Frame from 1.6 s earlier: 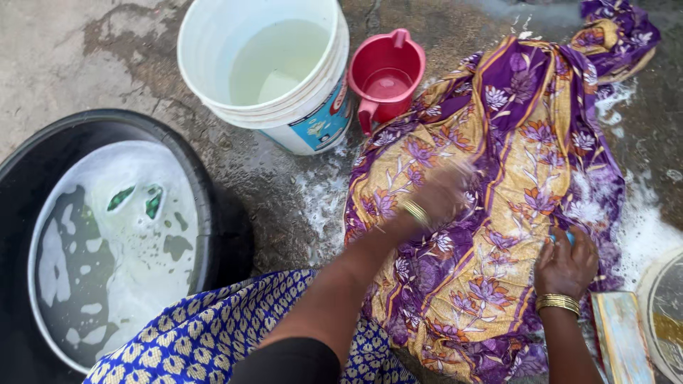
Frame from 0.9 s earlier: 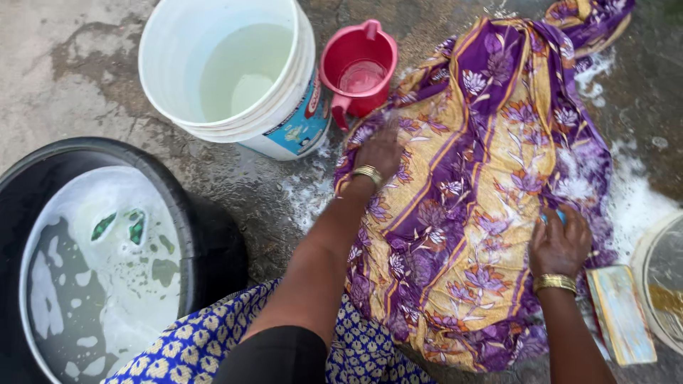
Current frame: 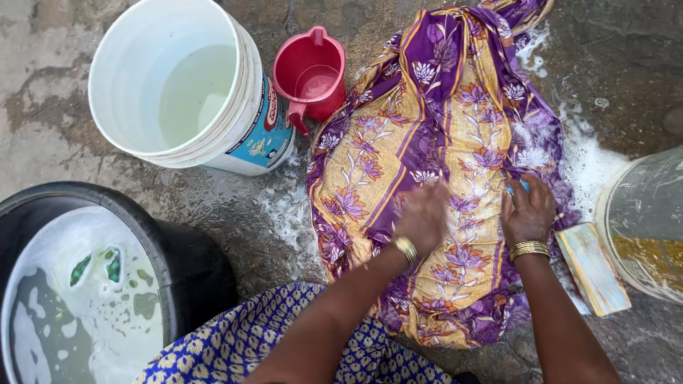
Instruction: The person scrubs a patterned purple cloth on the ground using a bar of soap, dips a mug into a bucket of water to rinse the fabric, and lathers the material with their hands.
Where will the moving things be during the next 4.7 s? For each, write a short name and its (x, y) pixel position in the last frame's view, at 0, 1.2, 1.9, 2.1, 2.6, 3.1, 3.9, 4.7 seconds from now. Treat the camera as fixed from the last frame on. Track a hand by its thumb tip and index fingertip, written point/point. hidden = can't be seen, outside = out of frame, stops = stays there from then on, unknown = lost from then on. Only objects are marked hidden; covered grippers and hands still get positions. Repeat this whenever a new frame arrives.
blue soap bar: (519, 189) (469, 118) (522, 140) (429, 154) (416, 147) stops
left hand: (441, 219)/(444, 185) (441, 218)/(431, 181) (456, 185)/(455, 156) (461, 261)/(464, 232) (413, 212)/(402, 180) (433, 242)/(434, 216) (457, 256)/(462, 225) (379, 197)/(363, 172)
right hand: (506, 195)/(510, 183) (456, 128)/(459, 119) (510, 145)/(519, 135) (434, 165)/(436, 153) (469, 158)/(484, 135) (490, 220)/(501, 193) (482, 239)/(500, 208) (435, 254)/(439, 219)

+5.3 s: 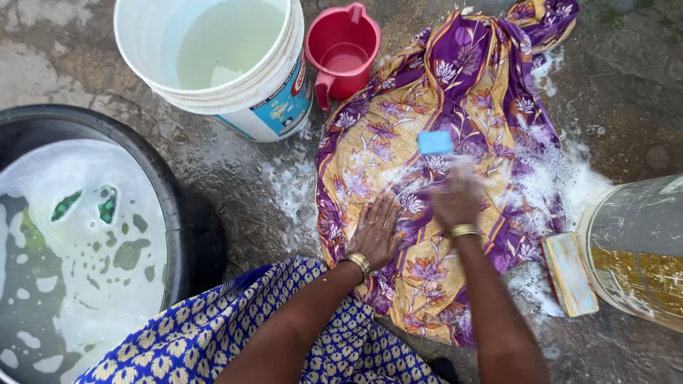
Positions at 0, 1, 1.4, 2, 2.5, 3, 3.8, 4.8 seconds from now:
purple and yellow floral cloth: (440, 176) (440, 187) (438, 173) (441, 176) (438, 177) (447, 177) (442, 175) (427, 171)
blue soap bar: (434, 142) (434, 142) (434, 142) (516, 169) (439, 209) (411, 277) (434, 116) (394, 203)
left hand: (399, 236)/(396, 204) (397, 225)/(389, 198) (437, 269)/(444, 266) (441, 320)/(448, 315) (449, 333)/(452, 330) (376, 205)/(364, 176) (373, 205)/(357, 175) (369, 205)/(356, 176)
right hand: (431, 189)/(451, 168) (491, 167)/(498, 152) (567, 214)/(569, 212) (499, 173)/(512, 159) (437, 222)/(432, 211) (410, 285)/(399, 272) (433, 124)/(430, 117) (382, 212)/(387, 200)

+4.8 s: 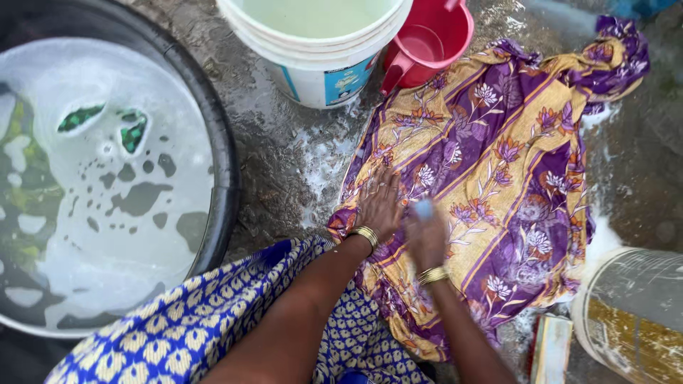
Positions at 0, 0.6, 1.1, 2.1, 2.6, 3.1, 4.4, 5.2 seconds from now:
purple and yellow floral cloth: (470, 192) (468, 188) (467, 194) (479, 218) (479, 220) (455, 207) (457, 216) (453, 219)
blue soap bar: (424, 211) (409, 159) (536, 195) stops
rectangular scrub brush: (551, 350) (551, 350) (551, 350) (551, 350) (574, 371) (438, 268) (480, 263) (539, 263)
left hand: (400, 206)/(395, 173) (406, 209)/(395, 173) (406, 213)/(399, 177) (408, 205)/(412, 185) (407, 248)/(396, 213) (398, 286)/(397, 233) (401, 296)/(398, 229) (398, 250)/(391, 217)
right hand: (411, 217)/(418, 206) (411, 168)/(402, 154) (425, 210)/(447, 197) (503, 299)/(536, 298) (539, 340)/(583, 349) (428, 286)/(442, 288) (466, 275)/(487, 264) (516, 259)/(544, 248)

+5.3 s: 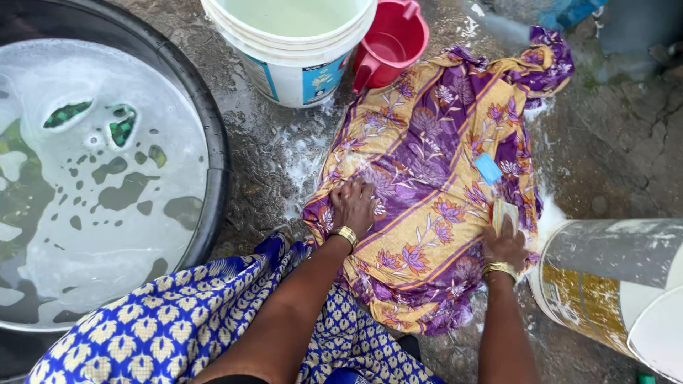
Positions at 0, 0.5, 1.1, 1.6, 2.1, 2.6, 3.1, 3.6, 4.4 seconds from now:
purple and yellow floral cloth: (432, 187) (435, 174) (434, 185) (434, 178) (433, 181) (436, 184) (444, 189) (446, 182) (437, 187)
rectangular scrub brush: (505, 222) (400, 192) (478, 161) (464, 180) (449, 175) (437, 181) (499, 166) (436, 205) (451, 128)
left hand: (376, 203)/(371, 184) (364, 222)/(378, 209) (368, 191)/(370, 176) (400, 263)/(413, 252) (400, 272)/(412, 263) (402, 274)/(418, 264) (437, 305)/(434, 300) (410, 255)/(429, 246) (398, 272)/(426, 265)
right hand: (487, 224)/(510, 213) (414, 199)/(427, 194) (459, 174)/(477, 158) (453, 200)/(466, 185) (450, 190)/(463, 176) (434, 204)/(433, 188) (479, 186)/(499, 171) (439, 224)/(448, 210) (444, 155)/(453, 143)

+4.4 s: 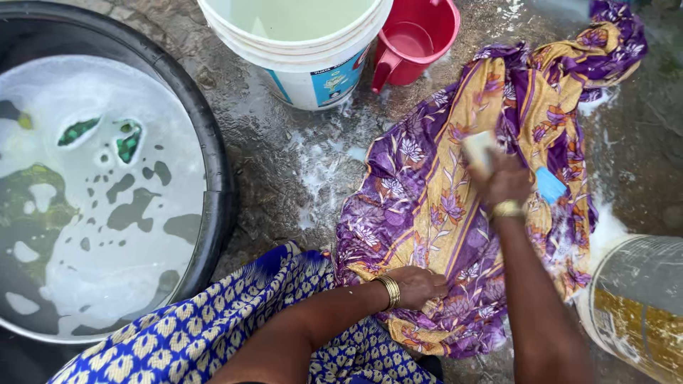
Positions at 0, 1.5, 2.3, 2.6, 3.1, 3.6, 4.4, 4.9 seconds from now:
purple and yellow floral cloth: (470, 203) (511, 217) (514, 221) (500, 222) (502, 219) (496, 209) (496, 219) (471, 218)
blue soap bar: (549, 185) (549, 185) (549, 185) (549, 185) (559, 231) (416, 215) (448, 205) (511, 221)
rectangular scrub brush: (483, 157) (462, 176) (572, 295) (553, 300) stops
red plastic mug: (415, 37) (415, 37) (415, 37) (415, 37) (415, 37) (415, 37) (436, 136) (448, 130)
left hand: (416, 296)/(448, 292) (423, 302)/(425, 298) (454, 215)/(455, 202) (427, 187)/(428, 196) (438, 219)/(422, 213) (414, 136)/(417, 105) (453, 162)/(459, 157) (441, 157)/(451, 146)
right hand: (477, 174)/(490, 160) (466, 191)/(476, 174) (549, 285)/(585, 288) (542, 226)/(552, 212) (524, 236)/(539, 215) (400, 227)/(404, 217) (425, 201)/(423, 198) (484, 217)/(486, 217)

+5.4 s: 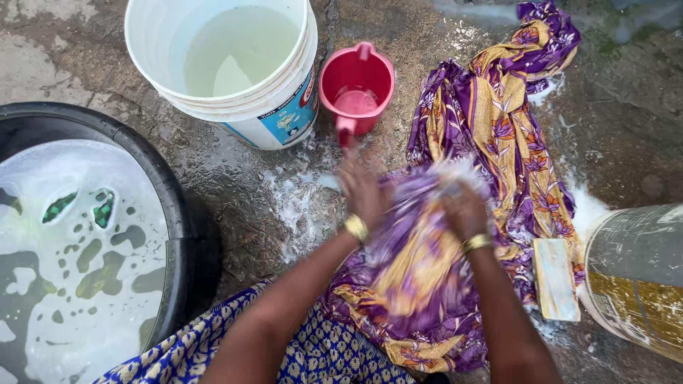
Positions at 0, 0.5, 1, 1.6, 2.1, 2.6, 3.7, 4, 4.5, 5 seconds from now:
purple and yellow floral cloth: (464, 208) (472, 206) (477, 200) (471, 189) (476, 187) (477, 201) (476, 203) (469, 208) (481, 199) (477, 195)
blue soap bar: (487, 197) (502, 190) hidden hidden (395, 187) (444, 140) (449, 165) (520, 171) (413, 177) (411, 228)
left hand: (388, 181)/(373, 155) (427, 221)/(436, 210) (405, 319)/(403, 320) (401, 324)/(405, 321) (415, 275)/(414, 276) (428, 203)/(430, 169) (428, 166)/(434, 157) (423, 199)/(428, 202) (404, 307)/(421, 308) (411, 307)/(426, 306)
right hand: (442, 201)/(441, 192) (491, 191)/(500, 184) (405, 217)/(397, 211) (382, 240)/(371, 225) (396, 195)/(388, 189) (449, 151)/(446, 147) (445, 179)/(448, 178) (503, 173)/(509, 166) (407, 194)/(407, 161) (401, 239)/(399, 231)

